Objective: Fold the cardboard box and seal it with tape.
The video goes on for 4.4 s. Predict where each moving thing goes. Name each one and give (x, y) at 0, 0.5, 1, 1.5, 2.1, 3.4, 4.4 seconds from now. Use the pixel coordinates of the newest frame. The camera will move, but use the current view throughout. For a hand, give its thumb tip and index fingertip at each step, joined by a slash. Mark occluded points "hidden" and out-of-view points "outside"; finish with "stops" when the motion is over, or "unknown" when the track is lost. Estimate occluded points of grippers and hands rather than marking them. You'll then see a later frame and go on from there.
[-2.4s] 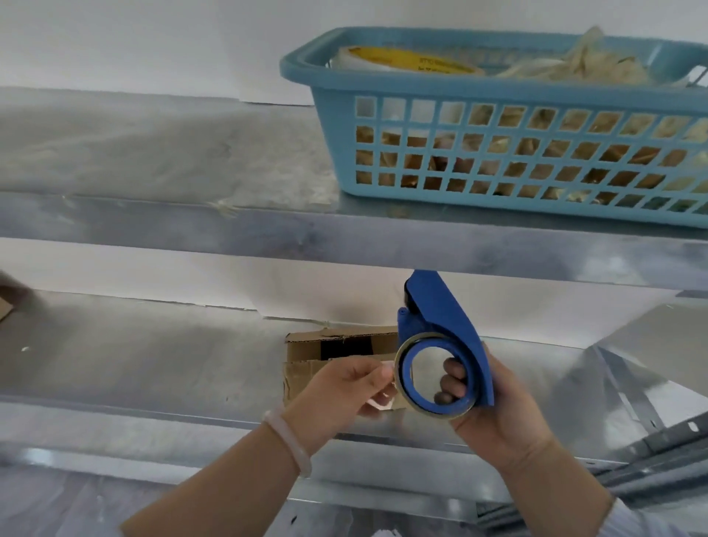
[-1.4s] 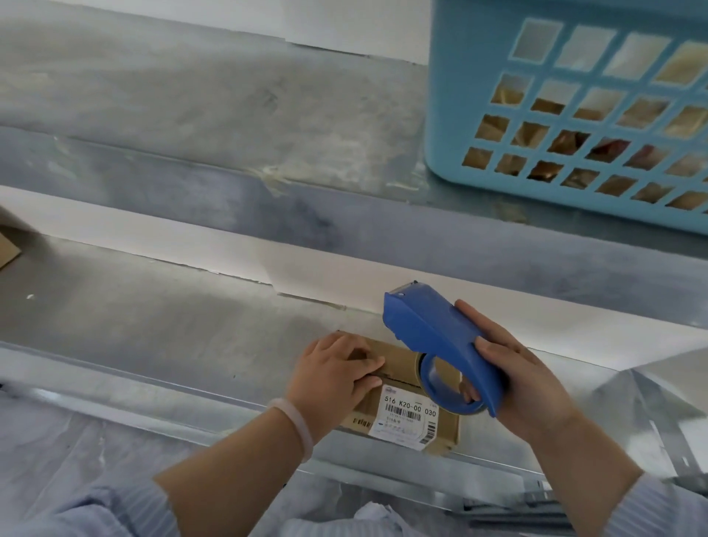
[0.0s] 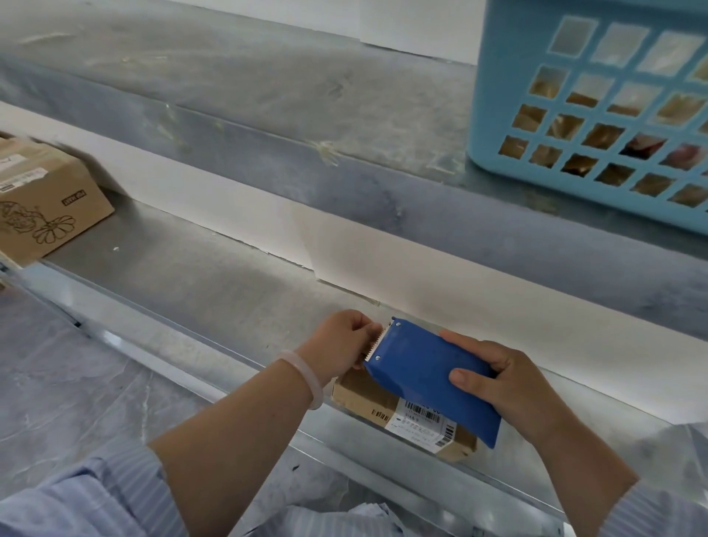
small cardboard box with white label: (400, 404) (400, 404) (400, 404) (400, 404) (400, 404) (409, 391) (410, 390)
blue tape dispenser with tape roll: (431, 379) (442, 376) (436, 381) (425, 380) (422, 377) (487, 407) (510, 418)
left hand: (379, 319)/(378, 337) (368, 323)/(369, 333) (350, 322)/(352, 334) (339, 335)/(339, 346) (351, 340)/(343, 352) (410, 376)/(414, 323) (400, 396)/(423, 356)
right hand: (450, 375)/(442, 334) (459, 370)/(448, 328) (447, 377)/(437, 333) (428, 373)/(425, 333) (423, 371)/(421, 333) (492, 402)/(480, 359) (511, 410)/(502, 368)

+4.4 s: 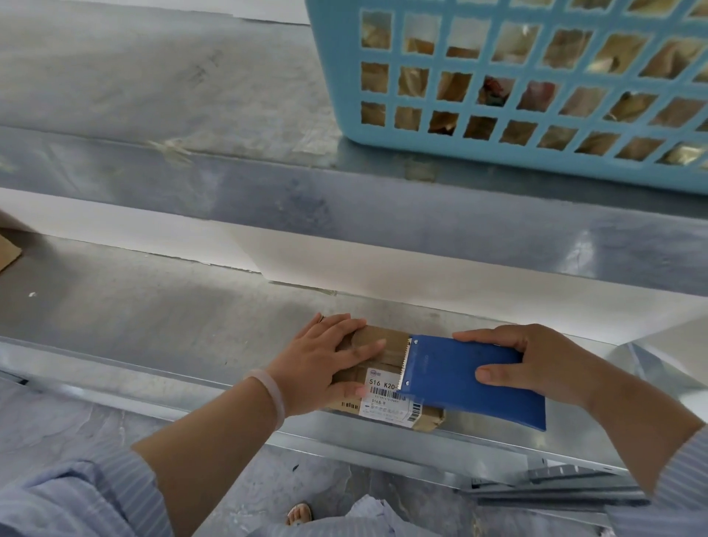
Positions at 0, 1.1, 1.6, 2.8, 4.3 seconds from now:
small cardboard box with white label: (374, 374) (366, 372) (347, 362) (345, 361) (340, 367)
blue tape dispenser with tape roll: (470, 380) (481, 404) (510, 414) (539, 356) (496, 379)
left hand: (366, 382)/(383, 337) (370, 356)/(365, 341) (394, 350)/(391, 309) (394, 349)/(389, 306) (337, 352)/(341, 314)
right hand: (470, 372)/(456, 333) (475, 395)/(467, 357) (506, 406)/(494, 365) (524, 371)/(526, 316) (407, 360)/(403, 372)

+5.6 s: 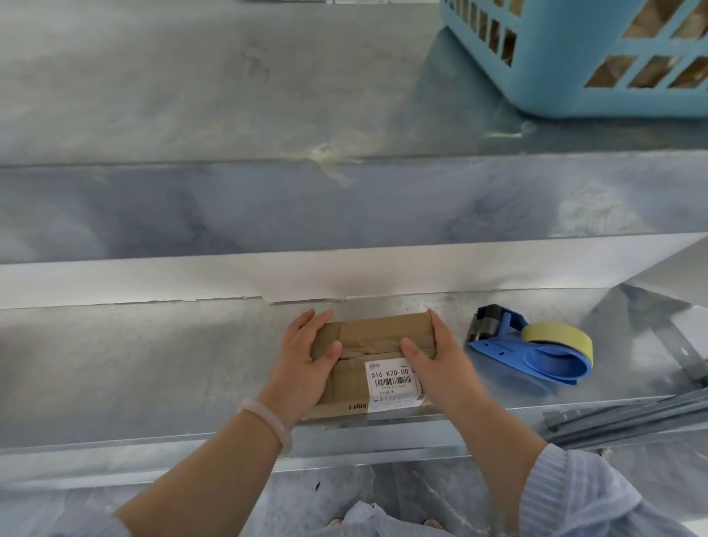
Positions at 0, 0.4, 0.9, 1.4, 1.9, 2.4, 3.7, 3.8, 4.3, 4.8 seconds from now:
small cardboard box with white label: (371, 365) (367, 366) (355, 352) (380, 360) (395, 350) stops
blue tape dispenser with tape roll: (531, 347) (531, 347) (531, 347) (531, 347) (525, 349) (510, 366) (506, 402) (504, 413) (509, 420) (512, 435)
left hand: (337, 342)/(332, 311) (314, 334)/(320, 306) (301, 338)/(304, 320) (384, 418)/(362, 348) (490, 374)/(493, 339) (523, 369)/(516, 381) (412, 336)/(439, 348) (424, 352)/(441, 363) (429, 363)/(438, 372) (408, 376)/(432, 402)
right hand: (400, 338)/(428, 306) (419, 337)/(428, 309) (381, 379)/(388, 344) (441, 363)/(455, 311) (564, 367)/(573, 328) (542, 409)/(537, 367) (543, 400)/(494, 339) (542, 413)/(490, 346) (547, 437)/(483, 355) (548, 460)/(486, 371)

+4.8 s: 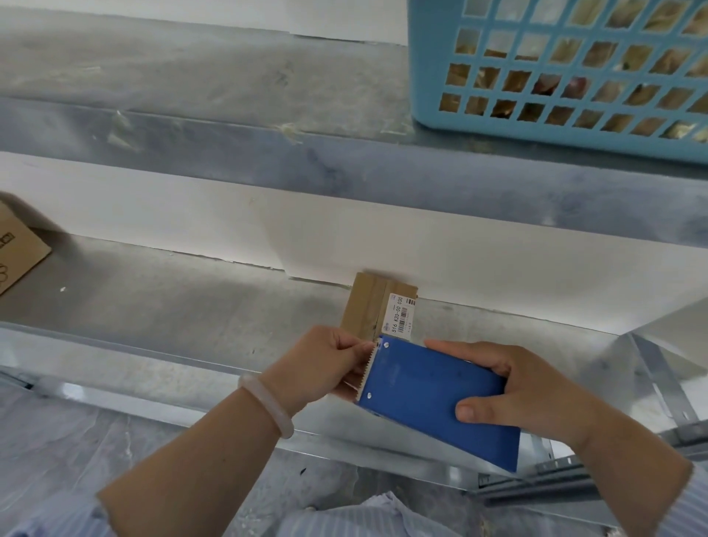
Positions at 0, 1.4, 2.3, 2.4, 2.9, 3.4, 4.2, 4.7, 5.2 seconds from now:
blue tape dispenser with tape roll: (439, 401) (459, 419) (492, 430) (497, 429) (478, 432) (451, 436) (548, 363) (529, 367) (525, 372)
left hand: (375, 344)/(385, 365) (319, 357)/(317, 337) (400, 363)/(413, 329) (400, 363)/(414, 329) (400, 364)/(412, 329) (399, 364)/(412, 330) (400, 365)/(408, 336) (403, 366)/(408, 327) (389, 350)/(409, 324)
right hand: (455, 417)/(428, 342) (462, 430)/(451, 372) (497, 439)/(478, 382) (500, 435)/(479, 379) (462, 427)/(448, 376) (439, 410)/(437, 380) (538, 404)/(521, 350) (505, 406)/(505, 372) (408, 376)/(401, 390)

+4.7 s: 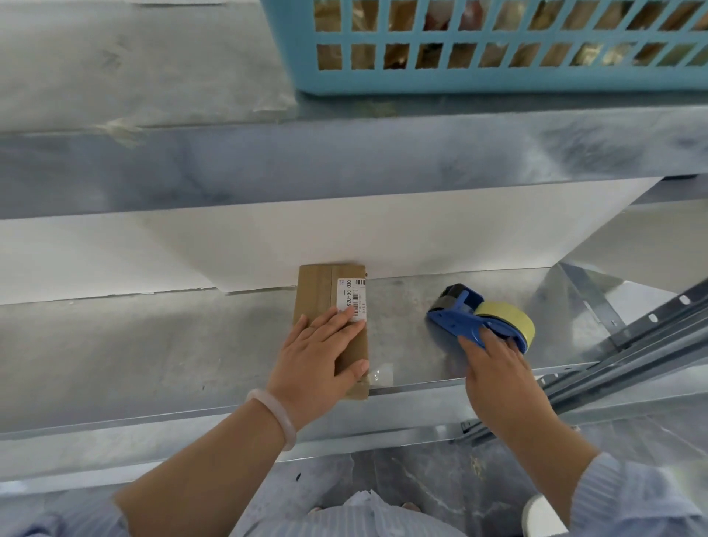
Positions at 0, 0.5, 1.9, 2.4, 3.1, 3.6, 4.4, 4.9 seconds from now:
small cardboard box with white label: (331, 329) (333, 329) (328, 325) (328, 330) (328, 331) (335, 358) (361, 339) (349, 331)
left hand: (365, 357)/(361, 314) (348, 344)/(361, 312) (328, 381)/(296, 316) (321, 366)/(289, 316) (301, 353)/(293, 316) (281, 345)/(294, 325) (298, 329)/(301, 300) (348, 381)/(326, 322)
right hand: (469, 363)/(462, 330) (373, 363)/(370, 378) (329, 372)/(369, 323) (337, 364)/(361, 325) (356, 358)/(364, 330) (373, 355)/(405, 321) (403, 346)/(427, 310) (399, 360)/(405, 339)

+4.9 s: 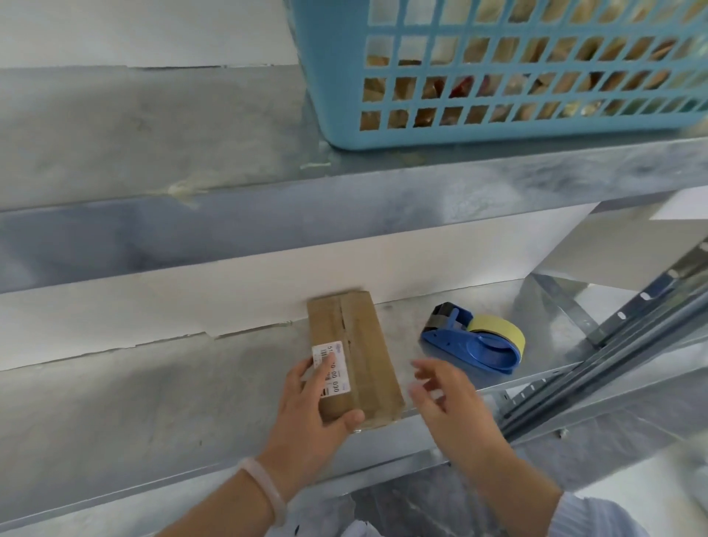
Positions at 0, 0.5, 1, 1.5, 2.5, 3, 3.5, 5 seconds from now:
blue tape dispenser with tape roll: (473, 340) (474, 344) (469, 354) (493, 336) (464, 385) (457, 400) (500, 384) (464, 400)
left hand: (360, 412)/(330, 354) (451, 361)/(440, 325) (477, 363)/(471, 363) (470, 348)/(479, 341) (389, 347)/(408, 357) (370, 375)/(384, 387) (306, 385)/(316, 391) (323, 365)/(309, 348)
right hand: (409, 383)/(410, 361) (491, 360)/(506, 327) (489, 394)/(492, 348) (523, 330)/(489, 328) (492, 383)/(443, 333) (473, 414)/(439, 352) (521, 405)/(477, 340) (467, 409)/(442, 362)

